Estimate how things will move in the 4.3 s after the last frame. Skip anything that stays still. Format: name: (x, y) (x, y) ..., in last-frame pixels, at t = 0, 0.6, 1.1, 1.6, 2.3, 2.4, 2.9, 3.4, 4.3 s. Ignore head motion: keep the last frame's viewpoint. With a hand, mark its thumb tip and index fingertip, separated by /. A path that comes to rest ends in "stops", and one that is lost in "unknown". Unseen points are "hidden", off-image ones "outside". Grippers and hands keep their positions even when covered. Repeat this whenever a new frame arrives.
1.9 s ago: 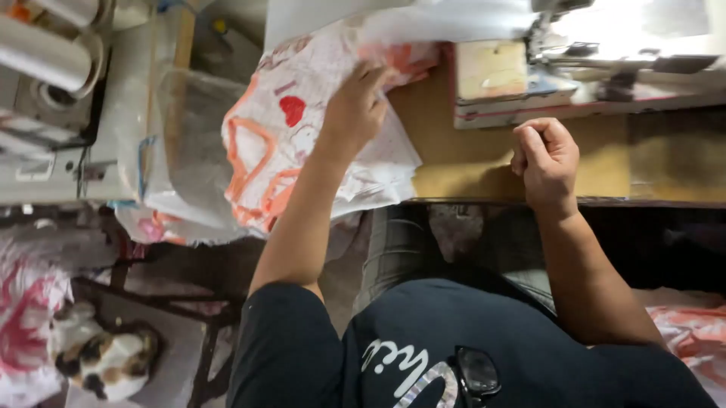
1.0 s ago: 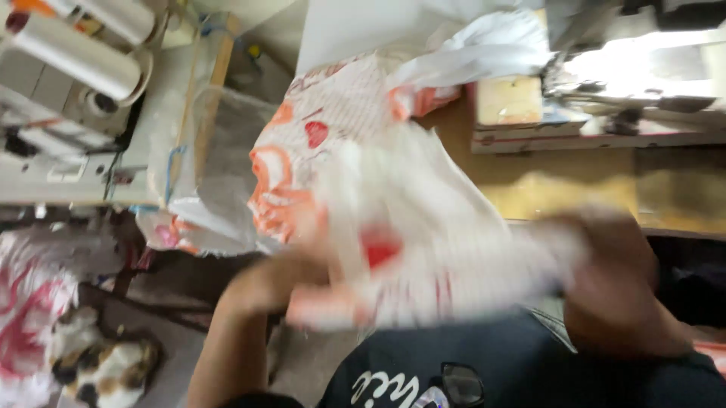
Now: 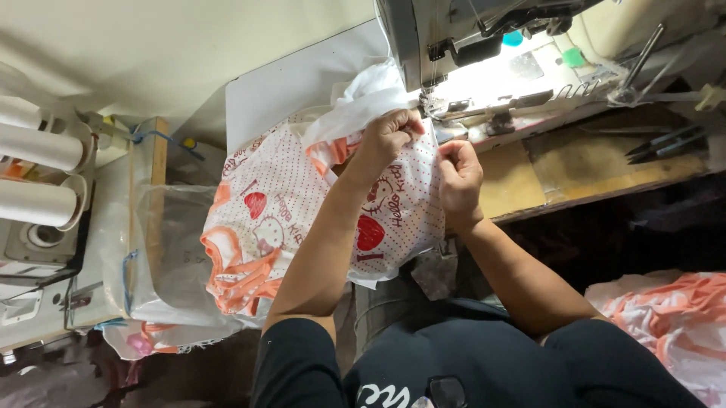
white dotted baby shirt with orange trim: (397, 204) (382, 200) (394, 203) (405, 184) (410, 201) (406, 197) (408, 188) (402, 174) (405, 165)
left hand: (412, 137)/(425, 132) (433, 156)/(431, 131) (428, 153)/(420, 130) (364, 184)/(374, 182) (363, 262)/(383, 247) (363, 267)/(380, 251) (366, 267)/(387, 251) (363, 236)/(384, 221) (362, 222)/(384, 205)
right hand: (440, 156)/(440, 150) (436, 169)/(432, 179) (444, 148)/(442, 159) (444, 153)/(442, 167) (451, 171)/(457, 162) (455, 178)/(465, 164) (465, 175)/(456, 181) (449, 159)/(450, 171) (454, 159)/(456, 169)

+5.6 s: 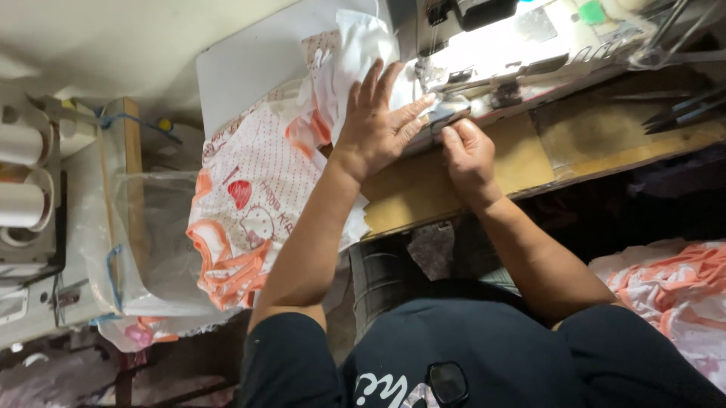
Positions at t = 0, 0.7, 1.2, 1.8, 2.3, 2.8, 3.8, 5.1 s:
white dotted baby shirt with orange trim: (357, 74) (350, 87) stops
white dotted baby shirt with orange trim: (261, 204) (261, 204) (257, 210) (372, 330) (401, 196) (405, 200) (415, 182) (395, 141)
left hand: (423, 124)/(427, 111) (331, 219)/(327, 218) (304, 232)/(304, 224) (268, 346)/(255, 337) (416, 119)/(417, 88) (410, 105)/(431, 97) (424, 129)/(417, 101) (371, 242)/(397, 223)
right hand: (449, 128)/(455, 146) (395, 174)/(387, 169) (316, 221)/(299, 208) (490, 243)/(468, 234) (427, 134)/(435, 105) (443, 131)/(435, 144) (443, 128)/(441, 141) (461, 163)/(466, 137)

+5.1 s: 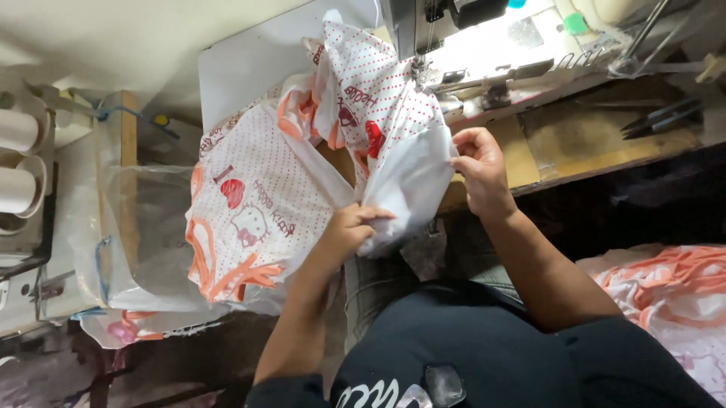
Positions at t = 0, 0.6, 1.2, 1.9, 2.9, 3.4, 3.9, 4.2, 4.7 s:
white dotted baby shirt with orange trim: (388, 136) (389, 146) (387, 141) (389, 137) (365, 108) (349, 80) (335, 69) (339, 64) (339, 64)
white dotted baby shirt with orange trim: (255, 204) (255, 204) (255, 204) (255, 204) (255, 204) (255, 204) (255, 204) (255, 204) (242, 194)
left hand: (362, 232)/(388, 214) (360, 241)/(384, 224) (357, 227)/(383, 209) (352, 206)/(378, 190) (425, 140)/(435, 113) (412, 113)/(424, 95) (314, 109)/(309, 106) (321, 223)/(315, 215) (287, 220)/(278, 213)
right hand: (450, 158)/(455, 133) (458, 158)/(461, 144) (448, 139)/(447, 149) (447, 127)/(448, 142) (437, 123)/(439, 138) (436, 124)/(442, 141) (439, 146)/(434, 146) (425, 146)/(421, 145) (295, 206)/(285, 195)

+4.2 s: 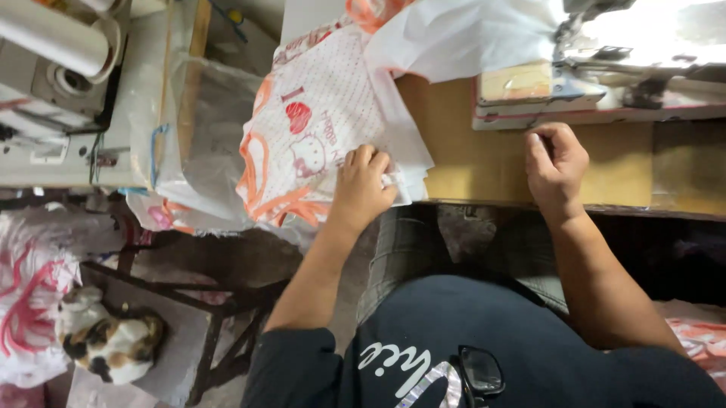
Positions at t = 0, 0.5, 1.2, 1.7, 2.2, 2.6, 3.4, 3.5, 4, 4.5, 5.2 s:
white dotted baby shirt with orange trim: (321, 130) (315, 130) (466, 172) (489, 169) (486, 172) (481, 173) (471, 161) (477, 159) (494, 155) (498, 145) (490, 138)
left hand: (385, 184)/(382, 174) (352, 170)/(345, 161) (456, 100)/(457, 96) (534, 87)/(580, 86) (565, 62)/(570, 66) (553, 65)/(560, 65) (570, 90)/(564, 58) (562, 83)/(565, 48) (440, 166)/(460, 159) (476, 105)/(499, 49) (421, 216)/(460, 204)
right hand: (532, 136)/(527, 134) (368, 159)/(362, 145) (571, 99)/(575, 98) (547, 118)/(577, 100) (576, 115)/(575, 105) (542, 121)/(535, 131) (576, 114)/(562, 125) (578, 109)/(570, 117) (561, 127)/(547, 143) (568, 108)/(556, 119) (546, 130)/(540, 135)

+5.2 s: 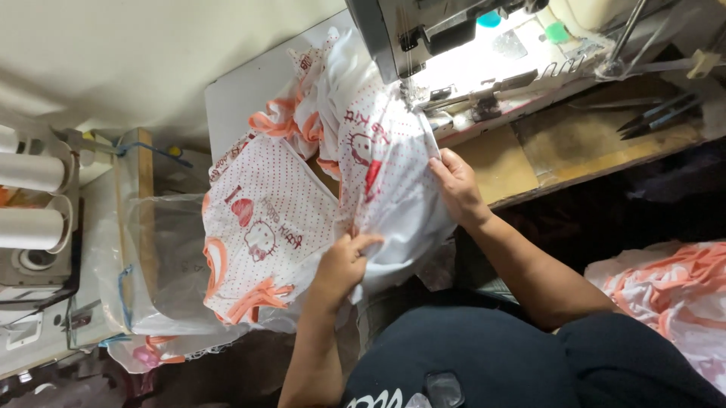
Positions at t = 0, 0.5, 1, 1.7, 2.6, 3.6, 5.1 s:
white dotted baby shirt with orange trim: (391, 181) (385, 164) (386, 158) (391, 153) (383, 149) (378, 148) (348, 111)
left hand: (360, 266)/(389, 244) (352, 230)/(371, 201) (378, 218)/(389, 192) (386, 167)/(390, 157) (397, 108)/(394, 84) (382, 212)/(390, 175) (401, 142)/(408, 120)
right hand: (432, 159)/(430, 165) (431, 139)/(431, 153) (437, 142)/(436, 147) (449, 156)/(442, 146) (429, 157)/(440, 173) (453, 175)/(458, 159) (426, 144)/(421, 155)

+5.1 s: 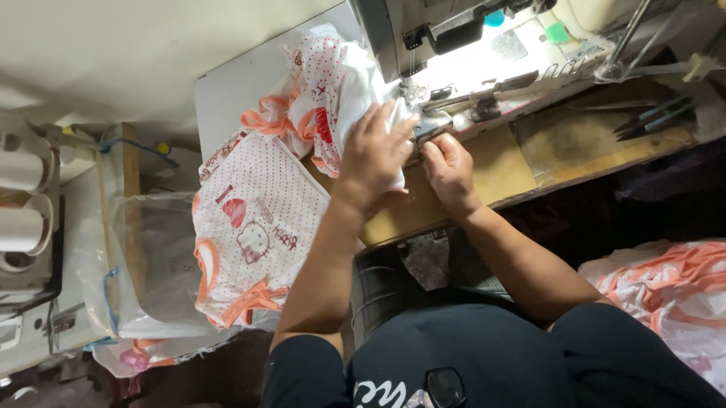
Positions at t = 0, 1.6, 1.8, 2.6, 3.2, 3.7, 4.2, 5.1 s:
white dotted baby shirt with orange trim: (346, 108) (302, 92) stops
white dotted baby shirt with orange trim: (259, 221) (274, 232) (367, 342) (390, 200) (383, 196) (391, 189) (393, 181) (387, 167)
left hand: (402, 140)/(409, 118) (238, 312)/(245, 297) (267, 349)/(263, 344) (392, 128)/(408, 111) (426, 152)/(417, 117) (415, 147)/(408, 126) (375, 95)/(370, 70) (394, 217)/(399, 174)
right hand: (426, 143)/(421, 154) (384, 200)/(387, 185) (480, 248)/(476, 240) (430, 143)/(425, 140) (428, 153)/(418, 165) (430, 139)/(429, 151) (429, 141)/(429, 157) (439, 164)/(440, 148)

